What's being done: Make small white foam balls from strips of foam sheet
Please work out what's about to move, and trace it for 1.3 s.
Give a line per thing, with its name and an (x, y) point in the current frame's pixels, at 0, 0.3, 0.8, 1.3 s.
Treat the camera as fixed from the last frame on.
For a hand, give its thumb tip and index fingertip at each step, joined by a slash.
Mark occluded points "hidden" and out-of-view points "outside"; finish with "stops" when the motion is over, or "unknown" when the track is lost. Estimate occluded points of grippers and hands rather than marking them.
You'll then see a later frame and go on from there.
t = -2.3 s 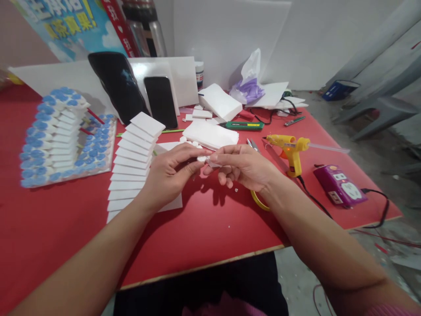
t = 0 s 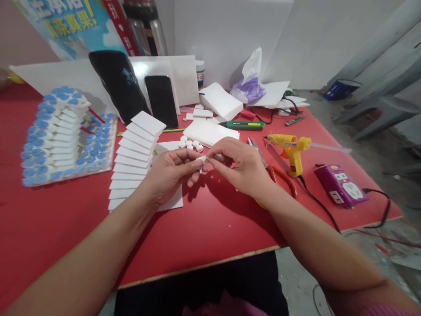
right hand: (212, 160)/(210, 165) (213, 161)/(211, 153) (206, 159)/(214, 162) (206, 164)/(211, 168)

